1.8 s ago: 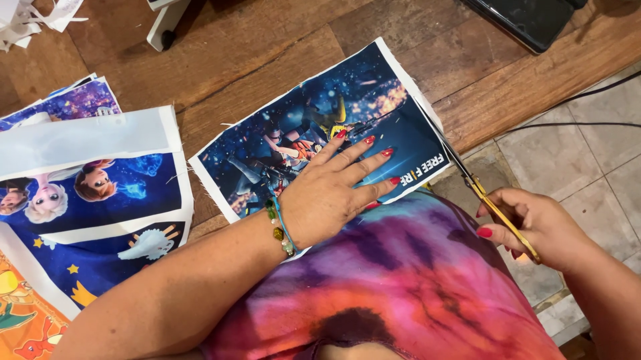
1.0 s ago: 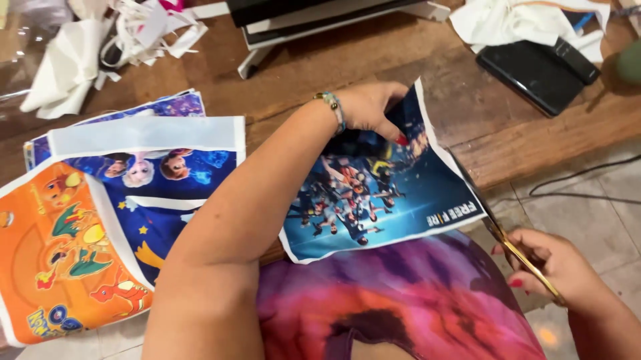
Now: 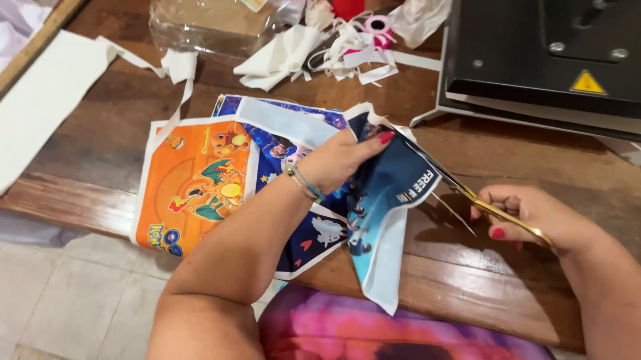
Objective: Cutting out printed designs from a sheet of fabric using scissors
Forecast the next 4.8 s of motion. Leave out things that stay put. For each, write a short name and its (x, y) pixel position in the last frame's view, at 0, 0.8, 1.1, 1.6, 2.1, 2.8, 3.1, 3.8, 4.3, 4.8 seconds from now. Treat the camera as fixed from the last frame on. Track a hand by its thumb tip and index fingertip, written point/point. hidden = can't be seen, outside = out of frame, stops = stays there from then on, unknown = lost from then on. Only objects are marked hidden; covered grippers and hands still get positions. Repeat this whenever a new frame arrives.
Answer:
gold-handled scissors: (467, 193) (457, 206) (458, 205) (463, 206) (455, 203) (454, 203) (455, 204) (454, 202) stops
blue Free Fire printed fabric: (386, 200) (383, 213) (379, 212) (376, 209) (376, 211) (375, 215) (375, 214) (374, 207) stops
left hand: (389, 138)/(393, 152) (408, 172)/(416, 158) (407, 168)/(414, 155) (401, 163)/(409, 154) (405, 167)/(411, 158) (408, 172)/(415, 165) (407, 172)/(413, 168) (401, 159)/(396, 164) (402, 157)/(401, 167) (400, 153)/(387, 167)
right hand: (485, 236)/(476, 221) (468, 257)/(468, 223) (468, 254)/(468, 226) (470, 254)/(469, 223) (461, 253)/(463, 219) (460, 255)/(459, 219) (462, 252)/(461, 222) (458, 254)/(459, 218) (452, 250)/(459, 211) (456, 248)/(456, 215)

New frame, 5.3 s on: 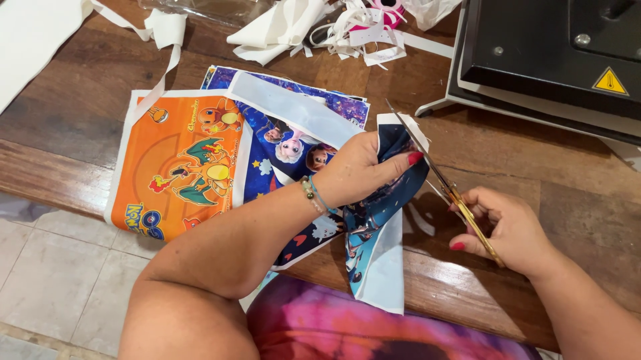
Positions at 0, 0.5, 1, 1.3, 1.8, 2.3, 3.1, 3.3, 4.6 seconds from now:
blue Free Fire printed fabric: (381, 207) (378, 205) (378, 207) (378, 208) (378, 209) (377, 212) (377, 216) (377, 218) (378, 222)
left hand: (416, 157)/(394, 173) (411, 149)/(419, 150) (413, 154)/(401, 163) (414, 159)/(409, 168) (418, 158)/(416, 171) (411, 146)/(406, 160) (413, 149)/(417, 154) (415, 151)/(415, 163) (415, 157)/(401, 177)

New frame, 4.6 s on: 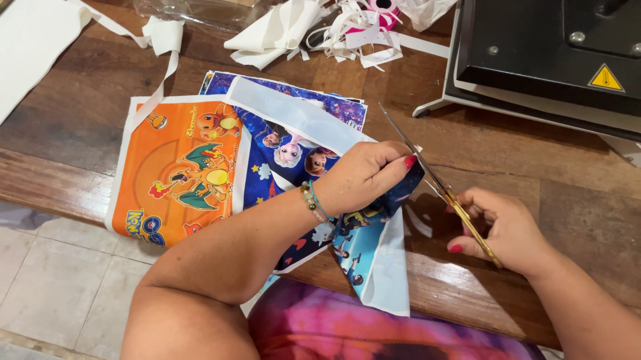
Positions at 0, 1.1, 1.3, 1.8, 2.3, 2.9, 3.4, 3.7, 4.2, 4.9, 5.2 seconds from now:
gold-handled scissors: (449, 197) (507, 170) (508, 171) (508, 175) (507, 176) (499, 164) (529, 174) stops
blue Free Fire printed fabric: (377, 224) (374, 231) (372, 224) (372, 224) (372, 224) (372, 225) (409, 260) (458, 261) (504, 294) (496, 297) (496, 302)
left hand: (412, 159)/(398, 178) (414, 175)/(416, 171) (393, 128)/(391, 134) unknown
right hand: (449, 249)/(452, 214) (517, 216)/(525, 179) (522, 218)/(522, 187) (522, 218)/(521, 188) (517, 216)/(515, 179) (521, 207)/(524, 170) (441, 261)/(454, 200) (580, 231)/(585, 220) (542, 301)/(527, 282) (509, 339)/(537, 267) (580, 307)/(578, 288)

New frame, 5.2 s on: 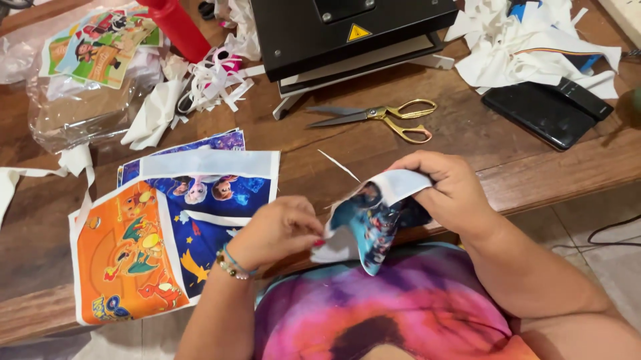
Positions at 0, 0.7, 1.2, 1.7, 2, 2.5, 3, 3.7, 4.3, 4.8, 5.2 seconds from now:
gold-handled scissors: (376, 113) (376, 113) (376, 113) (376, 113) (376, 113) (376, 113) (376, 113) (428, 155) (479, 187) (316, 129) (326, 148)
blue Free Fire printed fabric: (373, 215) (394, 201) (350, 203) (350, 217) (358, 226) (355, 227) (356, 231) (313, 200) (294, 203) (274, 193) (282, 194)
left hand: (320, 238)/(322, 231) (337, 223)/(320, 235) (289, 202)/(289, 182) (316, 204)/(326, 200) (346, 209)/(348, 196) (353, 217)/(358, 198) (363, 226)/(360, 210) (303, 147)/(303, 142) (281, 147)/(282, 148) (254, 144)/(255, 136) (264, 145)/(265, 144)
right hand: (402, 184)/(389, 172) (423, 155)/(426, 148) (396, 178)/(398, 171) (376, 200)/(376, 193) (359, 209)/(364, 205) (356, 215)/(362, 209) (358, 211)/(361, 206) (461, 197)/(451, 175) (500, 204)/(512, 211) (347, 168)/(325, 133) (357, 179)/(337, 150)

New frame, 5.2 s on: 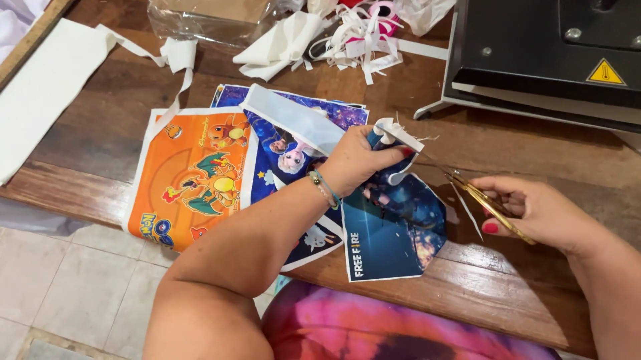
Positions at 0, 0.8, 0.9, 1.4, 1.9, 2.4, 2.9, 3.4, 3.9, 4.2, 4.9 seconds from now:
gold-handled scissors: (456, 177) (455, 179) (455, 179) (462, 177) (471, 176) (465, 178) (468, 175) (460, 176) (457, 178) (460, 177) (463, 175)
blue Free Fire printed fabric: (393, 208) (391, 211) (391, 212) (391, 207) (383, 197) (388, 198) (386, 196) (390, 204) stops
left hand: (411, 151)/(411, 148) (410, 153)/(406, 148) (410, 153)/(406, 148) (402, 142)/(405, 132) (394, 138)/(387, 132) (397, 139)/(395, 132) (394, 135)/(395, 124) (403, 146)/(383, 144) (407, 153)/(385, 150) (405, 148)/(396, 144) (400, 141)/(401, 132)
right hand: (483, 233)/(470, 186) (482, 230)/(472, 188) (481, 230)/(471, 188) (487, 226)/(478, 184) (499, 226)/(490, 183) (489, 229)/(479, 184) (491, 226)/(484, 182) (482, 229)/(475, 185) (477, 232)/(470, 187) (480, 230)/(472, 187) (484, 227)/(478, 184)

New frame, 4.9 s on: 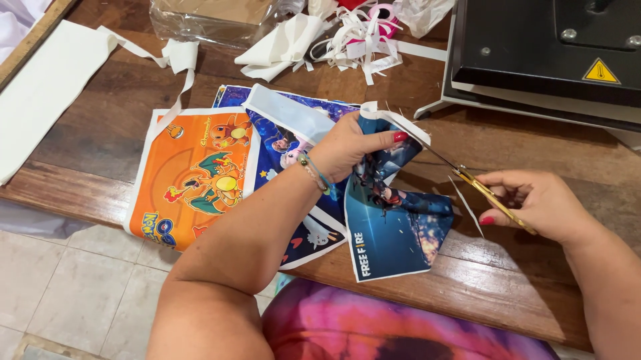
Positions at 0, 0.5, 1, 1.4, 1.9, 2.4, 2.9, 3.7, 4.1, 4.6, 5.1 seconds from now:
left hand: (402, 139)/(403, 130) (407, 151)/(413, 139) (407, 159)/(415, 142) (408, 154)/(414, 141) (406, 146)/(412, 140) (409, 152)/(414, 144) (408, 150)/(413, 140) (404, 144)/(405, 140) (407, 149)/(398, 150) (405, 143)/(396, 151) (409, 146)/(410, 147)
right hand: (484, 224)/(477, 182) (478, 228)/(471, 182) (473, 230)/(466, 185) (474, 229)/(467, 186) (478, 225)/(470, 185) (472, 230)/(466, 184) (472, 229)/(467, 186) (476, 227)/(470, 183) (468, 226)/(464, 182) stops

